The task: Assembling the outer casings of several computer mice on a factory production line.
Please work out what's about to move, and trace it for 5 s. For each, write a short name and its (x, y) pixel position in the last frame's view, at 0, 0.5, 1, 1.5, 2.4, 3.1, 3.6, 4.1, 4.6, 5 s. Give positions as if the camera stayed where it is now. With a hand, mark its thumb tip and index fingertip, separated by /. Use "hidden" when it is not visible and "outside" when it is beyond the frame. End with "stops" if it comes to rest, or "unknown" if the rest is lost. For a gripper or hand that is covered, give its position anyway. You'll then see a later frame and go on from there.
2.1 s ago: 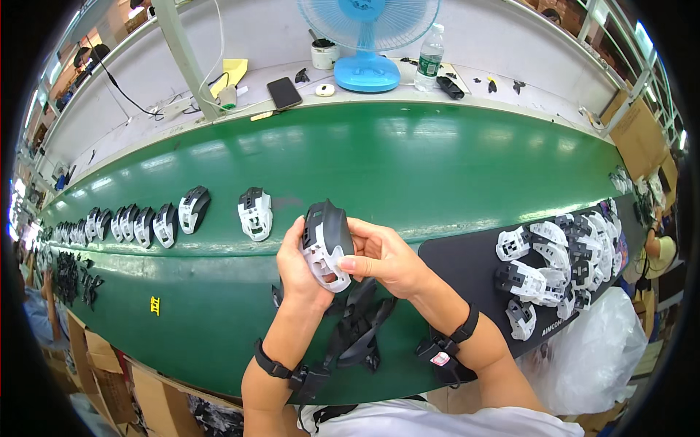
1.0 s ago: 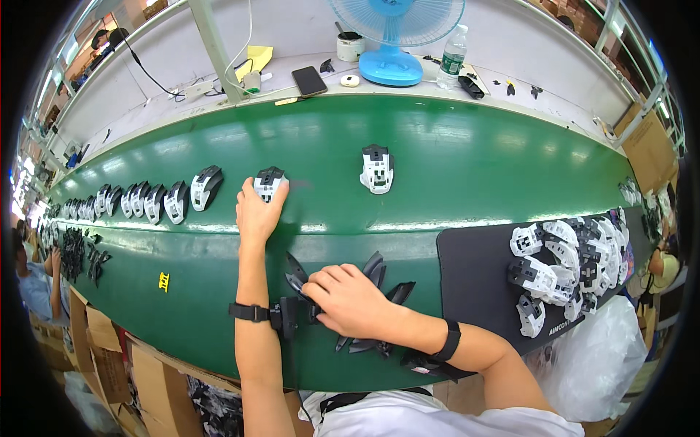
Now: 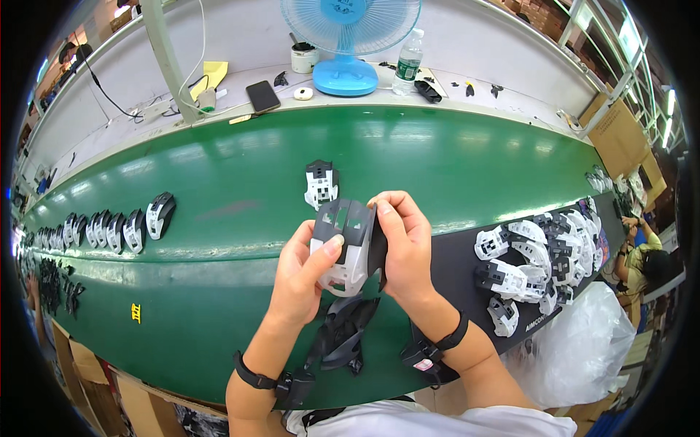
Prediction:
black and white mouse shell: (342, 247) (342, 254) (341, 258) (345, 247) (174, 267) stops
black mouse side panel: (377, 247) (370, 256) (369, 259) (369, 248) hidden hidden hidden hidden hidden hidden
bunch of clear plastic bags: hidden hidden hidden hidden hidden (199, 429) outside outside stops
left hand: (338, 240)/(339, 226) (337, 245)/(339, 245) (338, 246)/(337, 253) (314, 224)/(334, 234) (183, 424)/(177, 421) (204, 436)/outside outside (253, 412)/(248, 411) outside outside
right hand: (382, 203)/(374, 204) (375, 217)/(354, 229) (380, 223)/(358, 247) (369, 211)/(353, 223) (356, 223)/(355, 226) (384, 196)/(379, 194) (383, 199)/(378, 198) (382, 201)/(376, 199) stops

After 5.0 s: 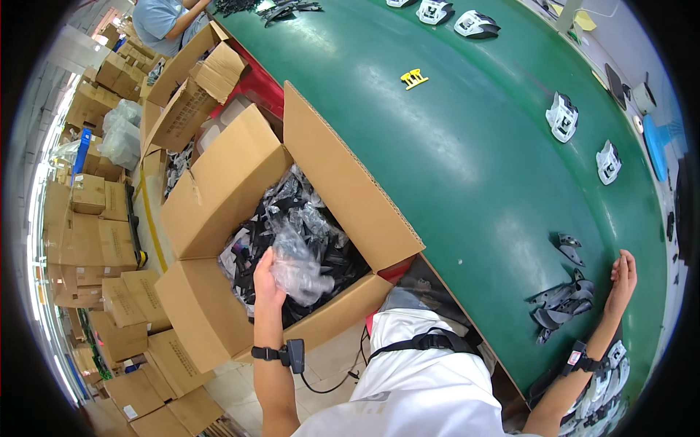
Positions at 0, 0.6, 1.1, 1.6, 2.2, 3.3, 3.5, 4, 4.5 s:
bunch of clear plastic bags: (299, 268) (274, 294) (268, 298) (301, 280) (317, 251) (319, 271) (319, 273) (296, 297) (286, 296)
left hand: (268, 251)/(278, 248) (254, 268)/(252, 263) (266, 287)/(257, 282) (295, 264)/(293, 260) (326, 220)/(312, 216) (329, 236)/(314, 241) (330, 237)/(317, 243) (300, 268)/(297, 274) (291, 263)/(280, 264)

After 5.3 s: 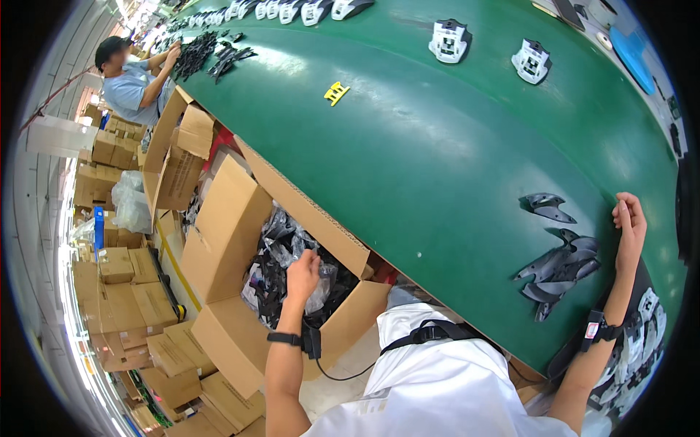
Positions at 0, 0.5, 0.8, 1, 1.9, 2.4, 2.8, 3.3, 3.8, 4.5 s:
bunch of clear plastic bags: (319, 286) (298, 309) (284, 313) (277, 309) (305, 307) (310, 313) (305, 312) (310, 313) (292, 331) (320, 310)
left hand: (318, 259)/(313, 260) (271, 286)/(274, 291) (266, 300)/(263, 301) (258, 299)/(258, 297) (311, 287)/(308, 279) (314, 280)/(301, 287) (297, 282)/(284, 284) (305, 280)/(298, 287) (288, 306)/(281, 299) (327, 282)/(323, 280)

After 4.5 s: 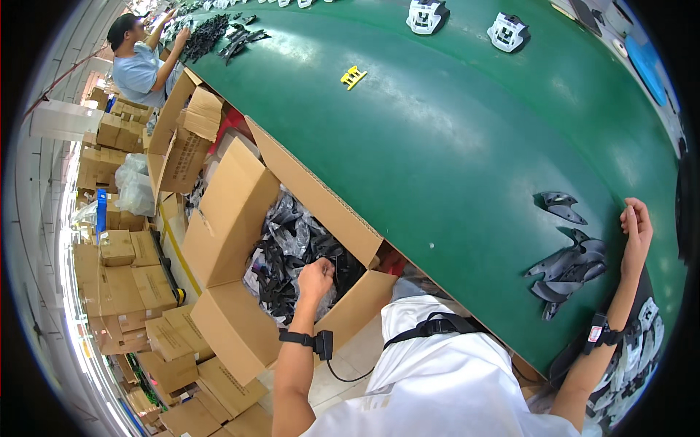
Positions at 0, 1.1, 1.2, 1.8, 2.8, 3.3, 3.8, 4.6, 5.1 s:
bunch of clear plastic bags: (324, 299) (316, 301) (322, 299) (319, 304) (309, 306) (290, 271) (291, 280) hidden hidden
left hand: (332, 271)/(328, 268) (326, 280)/(318, 271) (332, 275)/(328, 264) (338, 279)/(329, 269) (312, 281)/(299, 282) (278, 260)/(273, 261) (296, 247)/(285, 247) (467, 182)/(459, 164) (486, 116)/(482, 100)
right hand: (630, 208)/(625, 202) (629, 208)/(624, 202) (630, 208)/(626, 202) (630, 208)/(625, 202) (629, 209)/(625, 203) (628, 209)/(624, 203) (629, 209)/(625, 203) (600, 184)/(599, 180) (612, 192)/(610, 184)

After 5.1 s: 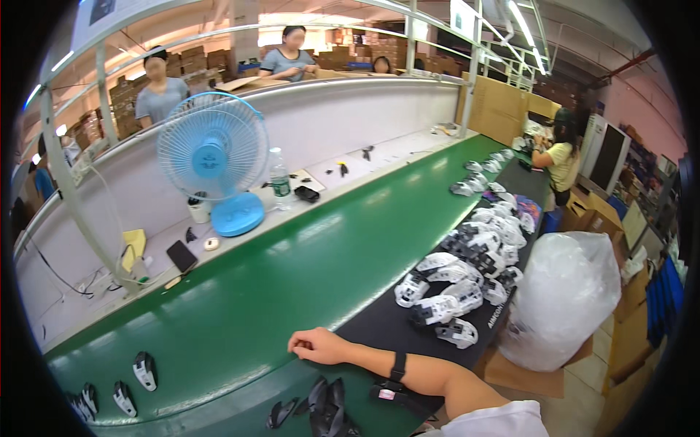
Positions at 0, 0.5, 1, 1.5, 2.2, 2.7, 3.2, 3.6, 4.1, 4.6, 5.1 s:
left hand: (233, 395)/(222, 387) (209, 434)/(200, 429) outside outside unknown
right hand: (296, 351)/(292, 348) (296, 354)/(290, 349) (311, 386)/(276, 373) outside outside outside outside outside outside outside outside

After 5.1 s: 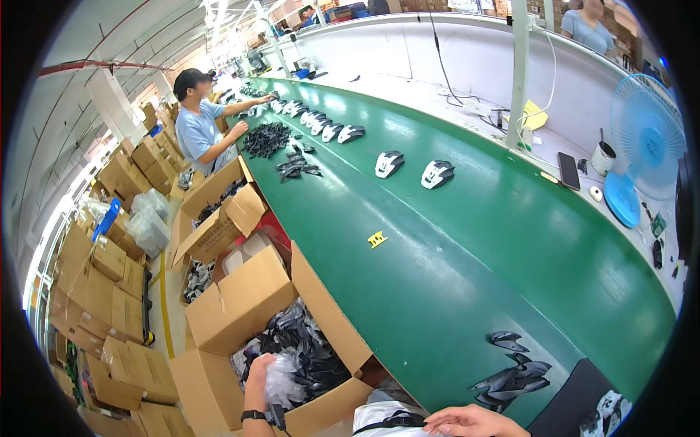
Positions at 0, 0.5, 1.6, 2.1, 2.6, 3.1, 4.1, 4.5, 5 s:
bunch of clear plastic bags: (282, 380) (277, 353) (290, 379) (290, 383) (280, 393) (285, 369) (273, 363) (281, 338) (288, 332)
left hand: (273, 358)/(273, 363) (274, 329)/(271, 328) (287, 359)/(282, 358) (298, 363)/(289, 363) (282, 369)/(275, 365) (288, 351)/(281, 349) (280, 347)/(271, 353) (278, 315)/(270, 321) (293, 312)/(290, 309)

